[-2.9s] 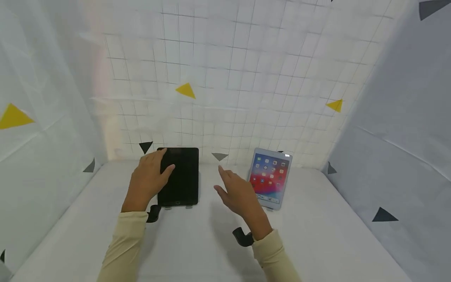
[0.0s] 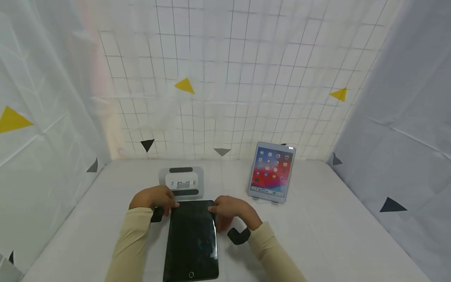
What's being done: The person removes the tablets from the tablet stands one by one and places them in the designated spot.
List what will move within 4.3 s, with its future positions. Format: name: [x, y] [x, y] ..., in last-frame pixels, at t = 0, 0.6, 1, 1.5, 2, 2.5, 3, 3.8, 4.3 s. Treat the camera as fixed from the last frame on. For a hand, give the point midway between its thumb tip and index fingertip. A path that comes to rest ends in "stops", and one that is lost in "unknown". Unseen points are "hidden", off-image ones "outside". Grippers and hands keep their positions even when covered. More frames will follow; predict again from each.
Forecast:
black tablet: [192, 238] [190, 243] [190, 243] [192, 242] [191, 242] [193, 243] [200, 233] stops
left hand: [180, 208] [178, 213] [177, 213] [177, 213] [178, 209] [180, 206] [224, 191] [255, 189] [254, 191]
right hand: [215, 213] [215, 219] [214, 220] [215, 220] [215, 220] [215, 221] [247, 196] [296, 181] [295, 182]

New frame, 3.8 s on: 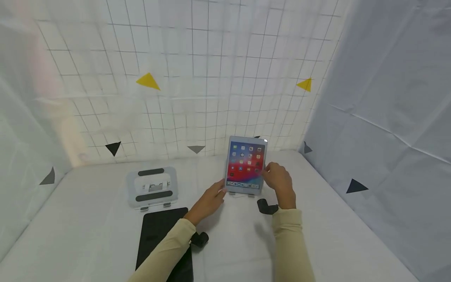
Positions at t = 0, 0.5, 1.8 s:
left hand: [230, 185] [230, 186] [224, 177]

